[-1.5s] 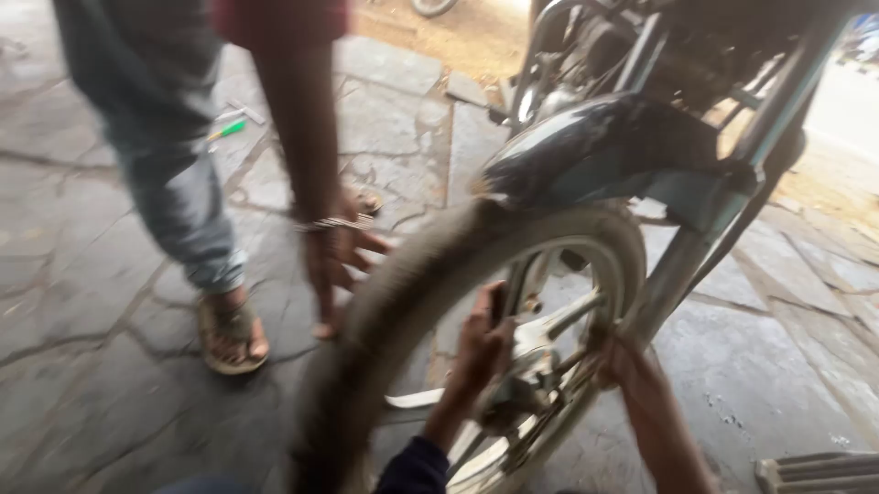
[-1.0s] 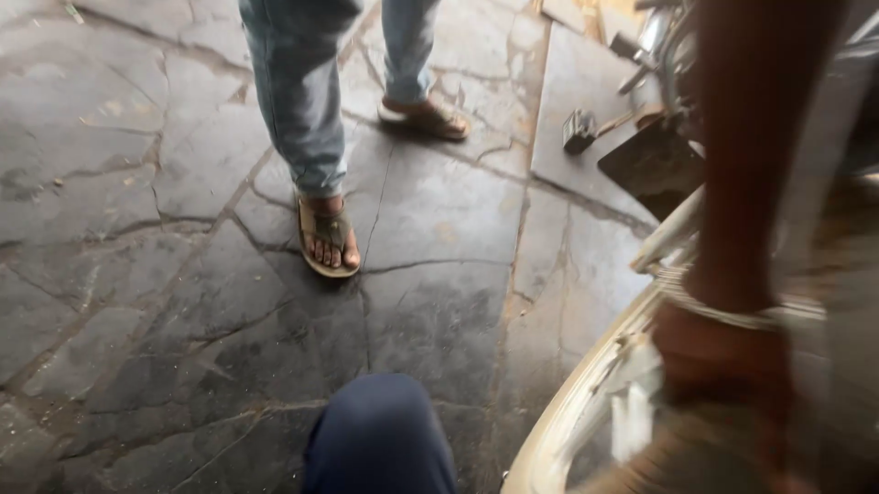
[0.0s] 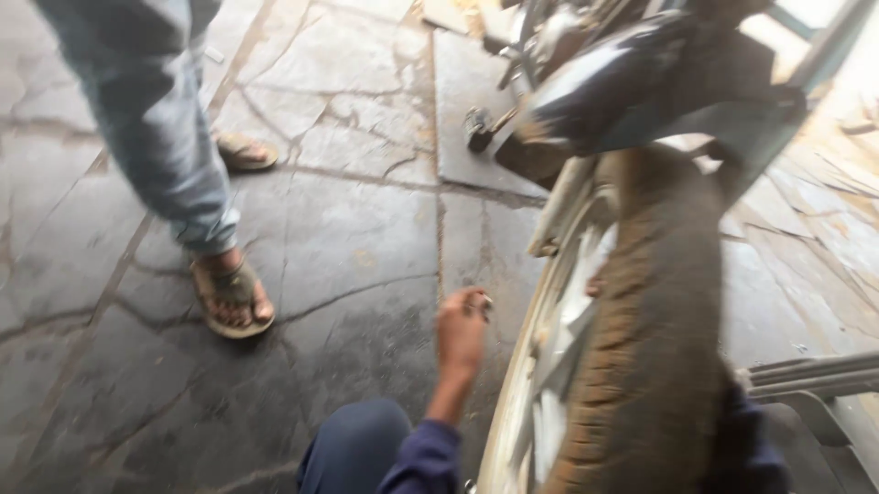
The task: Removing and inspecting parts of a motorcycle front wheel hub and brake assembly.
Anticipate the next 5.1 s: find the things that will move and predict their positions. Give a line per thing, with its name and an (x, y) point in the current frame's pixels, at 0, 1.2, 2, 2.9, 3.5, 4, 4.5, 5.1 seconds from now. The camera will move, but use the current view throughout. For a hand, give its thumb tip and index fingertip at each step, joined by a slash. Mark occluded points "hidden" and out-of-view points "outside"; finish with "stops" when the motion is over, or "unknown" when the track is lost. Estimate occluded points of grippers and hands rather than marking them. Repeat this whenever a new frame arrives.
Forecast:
motorcycle wheel with tire and silver spokes: (611, 357) (486, 312) (576, 324) (556, 351) (555, 345) (573, 341) (573, 341) (591, 352)
drum brake plate with lever arm: hidden (550, 375) (555, 365) (580, 392) (575, 388) (584, 386) stops
left hand: (481, 296)/(485, 294) (335, 313)/(342, 296) (501, 288)/(464, 213) (590, 417)/(542, 370) (564, 405)/(527, 407) (552, 394)/(526, 399) (553, 396)/(528, 397) (556, 393)/(524, 392)
right hand: (593, 279)/(571, 265) (766, 472)/(773, 469) (587, 413)/(575, 399) (588, 414)/(582, 398) (634, 388)/(610, 373) (644, 389)/(614, 367) (637, 385)/(608, 369) (648, 398)/(621, 378)

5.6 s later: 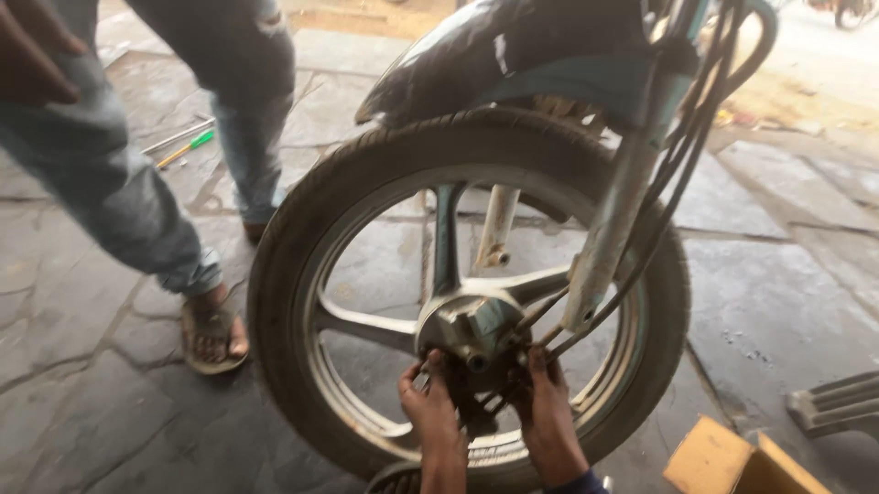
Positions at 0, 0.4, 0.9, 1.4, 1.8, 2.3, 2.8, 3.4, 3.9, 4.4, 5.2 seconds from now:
motorcycle wheel with tire and silver spokes: (467, 306) (470, 315) (457, 312) (456, 317) (461, 313) (452, 319) (452, 316) (445, 309) (449, 307) (454, 290) (454, 290)
drum brake plate with lever arm: (474, 346) (467, 351) (459, 346) (460, 351) (462, 349) (447, 354) (465, 358) (461, 345) (463, 347) (460, 339) (461, 347)
left hand: (432, 354)/(423, 362) (427, 344)/(409, 356) (466, 226)/(452, 237) (449, 236)/(446, 249) (448, 241)/(446, 251) (456, 246)/(450, 257) (466, 244)/(445, 253) (474, 278)/(433, 246) (458, 279)/(422, 256) (418, 375)/(448, 380) (417, 382)/(450, 384)
right hand: (537, 351)/(524, 346) (526, 376)/(539, 364) (481, 351)/(503, 320) (474, 354)/(492, 311) (475, 355)/(494, 314) (495, 384)/(512, 354) (507, 372)/(530, 377) (488, 365)/(485, 366) (483, 375)/(485, 370) (460, 381)/(467, 390) (472, 396)/(464, 403)

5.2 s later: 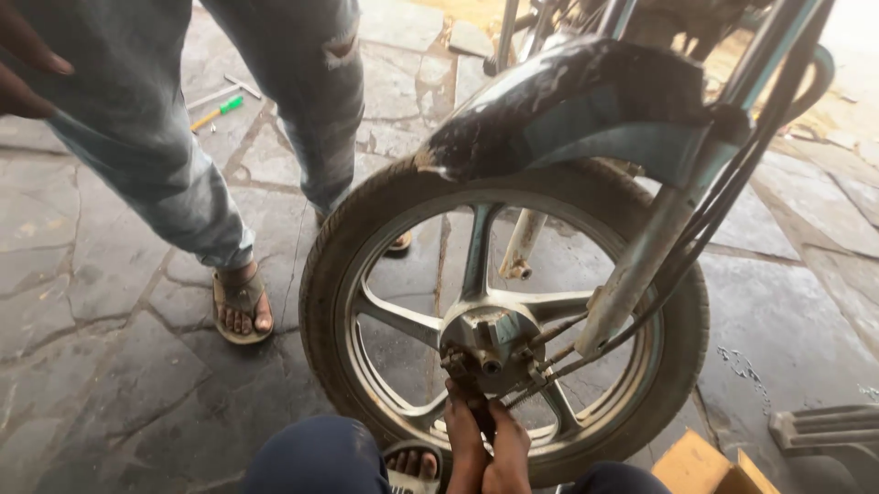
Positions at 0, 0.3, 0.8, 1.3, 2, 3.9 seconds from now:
motorcycle wheel with tire and silver spokes: (501, 322) (501, 322) (515, 311) (469, 307) (461, 309) (525, 301)
drum brake plate with lever arm: (490, 351) (501, 342) (499, 344) (522, 360) (524, 368) hidden
left hand: (447, 384)/(476, 386) (447, 374)/(449, 382) (460, 196)/(446, 195) (460, 191)/(423, 158) (487, 197)/(435, 145) (506, 221)/(475, 178)
right hand: (500, 402)/(489, 407) (658, 441)/(638, 420) (488, 315)/(492, 298) (489, 309)/(497, 311) (490, 316)/(500, 319) unknown

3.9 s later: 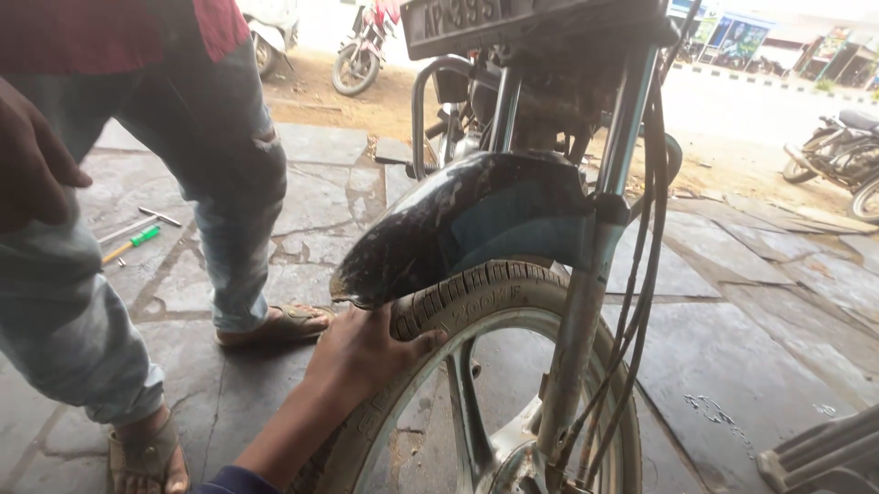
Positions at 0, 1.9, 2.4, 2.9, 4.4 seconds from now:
motorcycle wheel with tire and silver spokes: (481, 432) (491, 434) (478, 441) (454, 455) (489, 441)
left hand: (444, 341)/(404, 295) (439, 340)/(387, 302) (408, 335)/(383, 314) (377, 318)/(367, 306) (432, 363)/(409, 316)

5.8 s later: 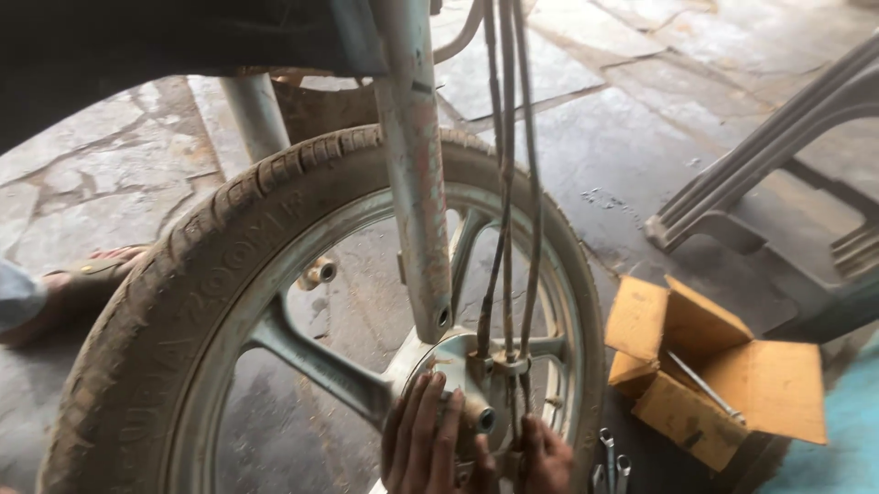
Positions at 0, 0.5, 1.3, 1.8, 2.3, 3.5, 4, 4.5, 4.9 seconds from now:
drum brake plate with lever arm: (472, 408) (472, 414) (482, 395) (481, 423) (468, 416) (474, 425) (474, 423) (481, 415) (481, 417)
left hand: (466, 432)/(450, 397) (491, 410)/(480, 401) (483, 388)/(473, 368) (482, 399)/(480, 402) (475, 446)/(465, 427) (499, 415)/(479, 409) (490, 442)/(477, 423) (506, 423)/(480, 394) (485, 417)/(468, 390)

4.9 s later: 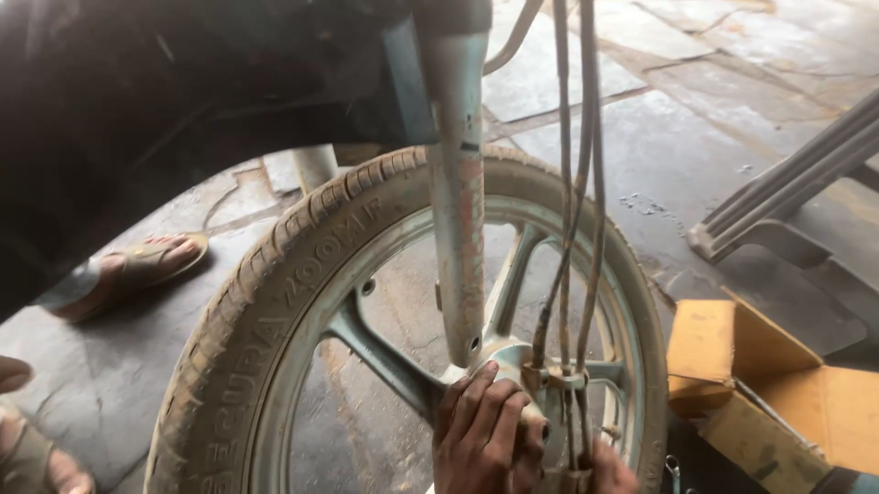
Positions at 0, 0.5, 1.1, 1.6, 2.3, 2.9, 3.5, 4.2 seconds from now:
left hand: (539, 421)/(518, 394) (544, 436)/(536, 413) (527, 402)/(516, 396) (530, 408)/(523, 405) (483, 433)/(505, 400) (504, 443)/(501, 391) (492, 477)/(503, 463) (516, 479)/(508, 466)
right hand: (601, 449)/(582, 438) (599, 444)/(577, 433) (596, 438)/(579, 436) (597, 446)/(574, 449) (609, 441)/(585, 459) (599, 430)/(579, 442) (581, 390)/(559, 393) (568, 375)/(562, 400)

